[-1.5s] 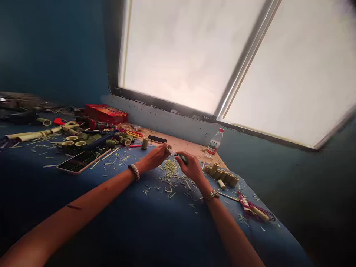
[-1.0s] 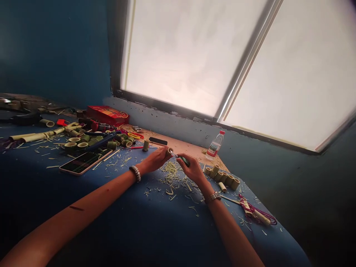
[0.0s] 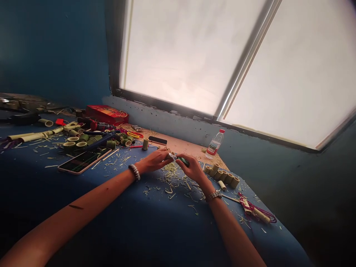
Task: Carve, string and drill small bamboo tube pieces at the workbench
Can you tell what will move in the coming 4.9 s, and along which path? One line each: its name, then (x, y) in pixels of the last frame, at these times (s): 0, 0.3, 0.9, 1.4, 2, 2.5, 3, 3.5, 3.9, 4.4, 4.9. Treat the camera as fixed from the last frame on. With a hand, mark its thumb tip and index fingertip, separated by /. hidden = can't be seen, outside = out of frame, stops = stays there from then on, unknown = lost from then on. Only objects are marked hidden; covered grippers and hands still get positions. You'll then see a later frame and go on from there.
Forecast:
green-handled carving knife: (181, 159) (182, 160) (184, 160) (186, 158) (191, 156) (179, 158) (185, 156) (181, 157) (189, 153) (182, 158) (178, 159)
left hand: (174, 161)/(169, 163) (173, 162)/(168, 163) (172, 156)/(168, 155) (173, 156)/(169, 157) (173, 157)/(169, 157) (176, 158)/(171, 153) (171, 145)/(171, 147) (168, 147)/(169, 153) (170, 149)/(169, 155) (172, 153)/(172, 154) (175, 160)/(174, 159)
right hand: (176, 161)/(175, 159) (175, 161)/(173, 159) (177, 160)/(176, 159) (180, 158)/(178, 157) (184, 155)/(183, 154) (176, 159)/(172, 153) (180, 154)/(178, 153) (175, 158)/(175, 155) (183, 152)/(183, 152) (176, 158)/(176, 157) (174, 160)/(174, 159)

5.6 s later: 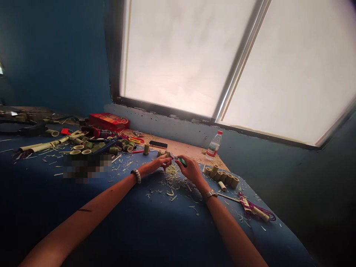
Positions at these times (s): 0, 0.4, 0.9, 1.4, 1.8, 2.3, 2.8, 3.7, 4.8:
green-handled carving knife: (181, 160) (183, 161) (177, 165) (180, 160) (182, 157) (177, 162) (191, 157) (182, 159) (187, 155)
left hand: (174, 159)/(171, 163) (174, 159)/(172, 161) (173, 167)/(171, 165) (174, 163)/(169, 163) (170, 164)/(168, 163) (172, 163)/(169, 163) (173, 163)/(171, 163) (174, 155)/(172, 158) (175, 163)/(171, 169)
right hand: (177, 160)/(176, 159) (178, 160)/(178, 159) (178, 159)/(179, 170) (184, 155)/(183, 165) (189, 153)/(187, 160) (178, 158)/(178, 167) (195, 153)/(190, 159) (184, 155)/(185, 165) (191, 155)/(189, 161)

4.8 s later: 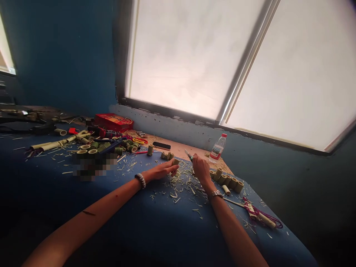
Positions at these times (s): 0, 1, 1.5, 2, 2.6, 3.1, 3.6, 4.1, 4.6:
green-handled carving knife: (191, 158) (182, 163) (185, 162) (195, 157) (182, 164) (183, 163) (184, 159) (184, 162) (180, 166)
left hand: (179, 166)/(175, 172) (178, 166)/(175, 167) (181, 164)/(174, 165) (179, 166)/(173, 167) (179, 168)/(173, 173) (177, 163)/(173, 163) (178, 166)/(173, 168) (177, 164)/(173, 163) (173, 162)/(173, 160)
right hand: (194, 158)/(193, 164) (184, 161)/(183, 169) (191, 158)/(189, 167) (198, 156)/(197, 163) (183, 160)/(184, 170) (186, 159)/(186, 170) (190, 157)/(190, 164) (187, 157)/(186, 169) (182, 160)/(184, 171)

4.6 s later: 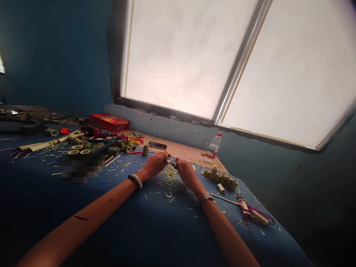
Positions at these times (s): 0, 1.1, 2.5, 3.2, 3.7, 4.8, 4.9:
left hand: (168, 161)/(168, 159) (172, 160)/(167, 162) (171, 159)/(167, 162) (170, 159)/(169, 159) (169, 158)/(168, 156) (175, 166)/(170, 163) (176, 166)/(170, 168)
right hand: (177, 158)/(179, 170) (183, 156)/(182, 168) (177, 159)/(176, 165) (177, 159)/(176, 166) (182, 158)/(180, 163) (172, 161)/(174, 162) (172, 161)/(173, 162)

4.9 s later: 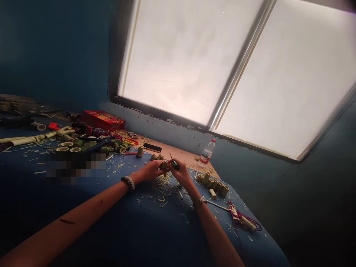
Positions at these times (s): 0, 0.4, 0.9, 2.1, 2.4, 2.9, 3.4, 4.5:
left hand: (170, 169)/(164, 171) (171, 165)/(164, 172) (170, 165)/(164, 170) (169, 163)/(161, 167) (169, 162)/(160, 167) (163, 166)/(159, 167) stops
right hand: (167, 164)/(167, 166) (170, 165)/(170, 169) (169, 165)/(173, 167) (169, 163)/(171, 165) (177, 157)/(179, 160) (163, 165)/(165, 167) (166, 164)/(170, 166) (164, 166)/(165, 168)

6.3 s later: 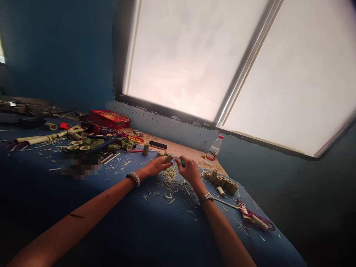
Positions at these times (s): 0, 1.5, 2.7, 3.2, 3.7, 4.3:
left hand: (174, 164)/(168, 166) (170, 164)/(171, 165) (169, 160)/(164, 166) (173, 156)/(166, 166) (174, 161)/(166, 168) (171, 161)/(166, 167)
right hand: (179, 159)/(180, 163) (178, 160)/(174, 162) (175, 161)/(174, 165) (174, 160)/(174, 166) (181, 158)/(181, 164) (171, 165)/(172, 169)

